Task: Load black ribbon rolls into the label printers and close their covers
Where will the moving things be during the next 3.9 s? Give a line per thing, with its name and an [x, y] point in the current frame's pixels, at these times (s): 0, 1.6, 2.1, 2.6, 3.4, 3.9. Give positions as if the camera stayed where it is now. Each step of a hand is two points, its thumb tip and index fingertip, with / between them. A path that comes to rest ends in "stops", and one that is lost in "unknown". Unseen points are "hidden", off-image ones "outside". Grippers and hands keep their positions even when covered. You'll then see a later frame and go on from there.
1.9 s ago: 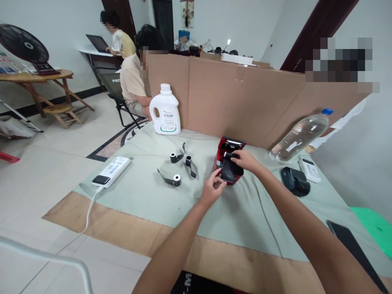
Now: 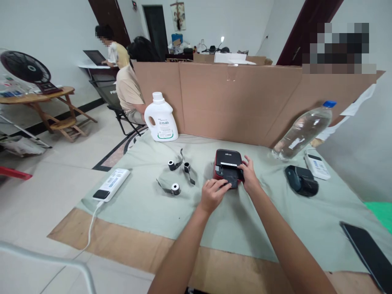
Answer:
red and black label printer: [228, 168] [231, 170] [163, 143] [157, 147] [161, 148] [161, 148]
black ribbon roll: [172, 165] [172, 165] [172, 165] [172, 165] [175, 160] [228, 182]
left hand: [225, 187]/[232, 185] [215, 169]/[215, 159] [146, 143]/[150, 135] [143, 146]/[147, 139] [143, 181]/[148, 176] [143, 182]/[147, 178]
right hand: [238, 166]/[243, 157] [232, 186]/[241, 166] unknown

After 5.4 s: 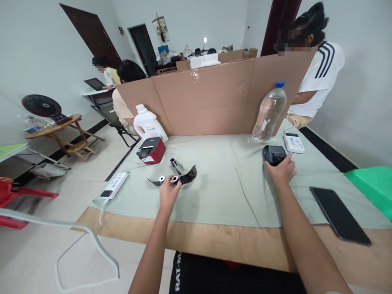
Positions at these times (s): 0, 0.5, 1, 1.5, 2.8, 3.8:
small black label printer: [274, 156] [236, 166] [221, 181] [220, 182] [221, 185] [222, 181]
black ribbon roll: [175, 180] [165, 193] stops
left hand: [180, 181]/[177, 177] [169, 190]/[160, 188] [210, 173]/[213, 173] [209, 179]/[212, 176] [214, 184]/[213, 178] [214, 183]/[213, 178]
right hand: [267, 161]/[292, 154] [232, 175]/[248, 162] [214, 188]/[230, 173] [214, 191]/[229, 174] [226, 173]/[228, 161] [223, 177]/[224, 174]

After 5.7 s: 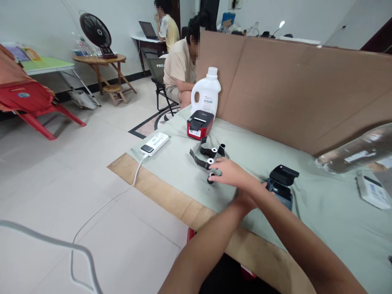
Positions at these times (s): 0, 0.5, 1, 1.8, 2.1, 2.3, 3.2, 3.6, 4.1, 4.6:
small black label printer: [281, 188] [281, 188] [281, 188] [281, 188] [281, 188] [281, 188] [280, 201] [274, 199] [270, 198] [335, 196]
black ribbon roll: [213, 176] [252, 174] [282, 178] [269, 184] [285, 185] [278, 188] [282, 195] hidden hidden hidden
right hand: [210, 174]/[209, 169] [261, 174]/[256, 172] [301, 176]/[294, 183] [276, 184]/[271, 183] [292, 186]/[287, 186] [284, 190]/[280, 189] [292, 193]/[287, 190] [286, 193]/[283, 187] [265, 192]/[277, 182] [331, 190]/[344, 187]

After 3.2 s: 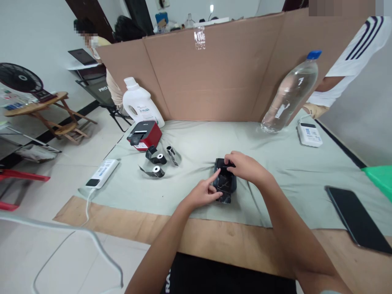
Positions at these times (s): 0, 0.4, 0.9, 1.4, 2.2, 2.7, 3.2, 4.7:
red and black label printer: [145, 136] [145, 136] [145, 136] [145, 136] [145, 136] [145, 135] [143, 129] [207, 157]
small black label printer: [225, 179] [224, 178] [221, 179] [275, 152] [287, 152] stops
left hand: [221, 194]/[218, 169] [223, 198]/[228, 196] [210, 182]/[213, 185] [212, 183]/[216, 185] [192, 171]/[198, 171] [131, 134]/[131, 131] unknown
right hand: [231, 168]/[227, 166] [229, 169]/[228, 164] [212, 176]/[223, 161] [267, 149]/[278, 141] [208, 152]/[208, 143] [147, 148]/[154, 138] [140, 143]/[149, 137] [205, 168]/[213, 153]

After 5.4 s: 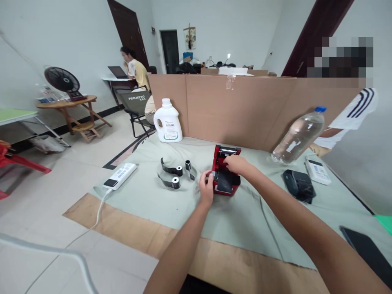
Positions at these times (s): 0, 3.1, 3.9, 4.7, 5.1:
black ribbon roll: [227, 166] [178, 155] stops
black ribbon roll: [178, 171] [225, 169] [223, 173] [227, 175] hidden
right hand: [228, 165]/[224, 165] [226, 167]/[222, 168] [223, 164]/[221, 163] [240, 152]/[239, 147] [234, 171]/[235, 159]

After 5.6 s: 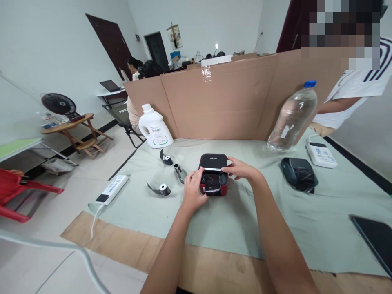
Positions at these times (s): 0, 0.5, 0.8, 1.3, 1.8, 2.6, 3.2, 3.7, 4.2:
left hand: [206, 190]/[203, 167] [200, 172]/[199, 161] [203, 167]/[202, 157] [202, 170]/[202, 159] [203, 170]/[202, 158] [201, 170]/[202, 159] [198, 169]/[200, 160] [173, 154]/[171, 153] [172, 160]/[168, 161]

